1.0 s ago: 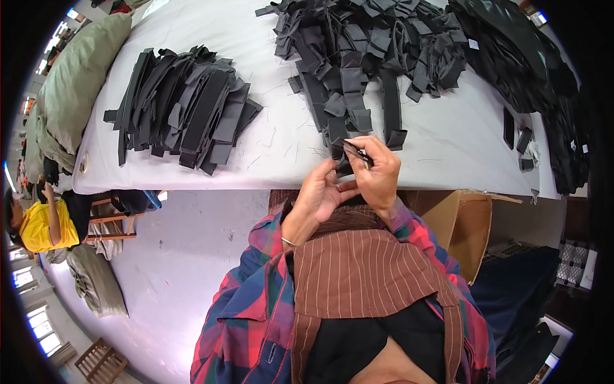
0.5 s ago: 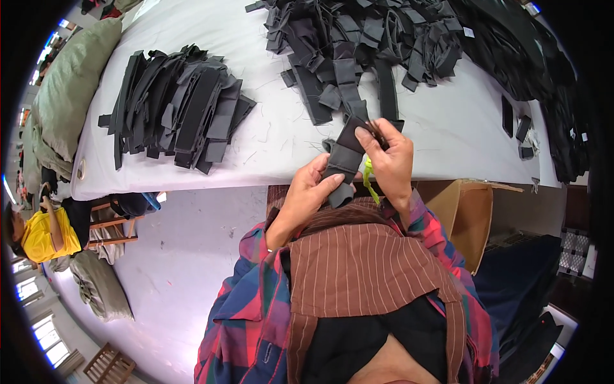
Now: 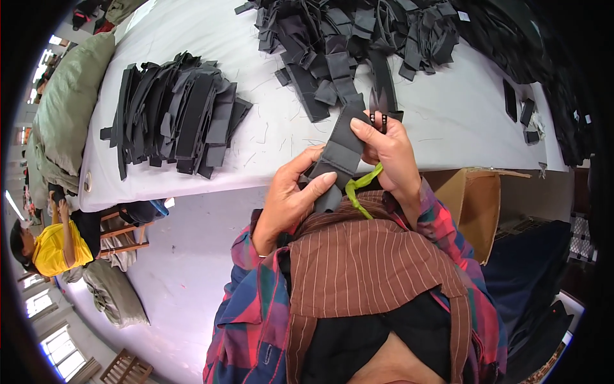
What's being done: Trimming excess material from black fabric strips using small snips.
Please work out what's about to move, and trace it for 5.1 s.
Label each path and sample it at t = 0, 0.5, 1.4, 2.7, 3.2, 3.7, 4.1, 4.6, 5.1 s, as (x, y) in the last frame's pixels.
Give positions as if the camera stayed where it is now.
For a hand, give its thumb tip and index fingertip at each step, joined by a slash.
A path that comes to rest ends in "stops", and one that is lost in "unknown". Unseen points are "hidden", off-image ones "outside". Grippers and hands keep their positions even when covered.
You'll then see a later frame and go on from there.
black fabric strip: (338, 159) (327, 160) (319, 163) (328, 169) (322, 166) (320, 165) (319, 165) (325, 119) (332, 141)
small snips with green ribbon: (378, 113) (342, 155) (362, 152) (360, 156) (346, 156) (343, 155) (343, 153) (335, 185) (348, 188)
left hand: (338, 180)/(338, 162) (333, 162)/(330, 153) (319, 157)/(322, 147) (328, 170)/(330, 167) (326, 171)/(322, 163) (325, 169)/(318, 164) (323, 169)/(317, 166) (317, 159)/(307, 153) (328, 158)/(319, 132)
right hand: (356, 123)/(356, 127) (340, 155)/(341, 145) (360, 160)/(358, 147) (359, 162)/(362, 153) (344, 160)/(347, 152) (340, 159)/(346, 151) (340, 157)/(346, 149) (334, 187)/(327, 166) (345, 187)/(337, 181)

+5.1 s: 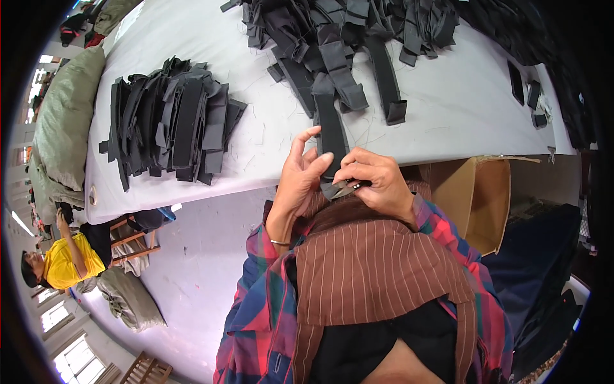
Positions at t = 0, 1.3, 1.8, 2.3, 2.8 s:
small snips with green ribbon: (351, 186) (369, 170) (374, 169) (373, 170) (366, 174)
left hand: (328, 156)/(318, 127) (334, 159)/(325, 137) (335, 158)/(323, 134) (333, 157)/(323, 134) (338, 157)/(332, 137)
right hand: (348, 184)/(339, 179) (367, 176)/(370, 165) (374, 174)/(375, 163) (371, 175)/(372, 165) (363, 170)/(360, 161)

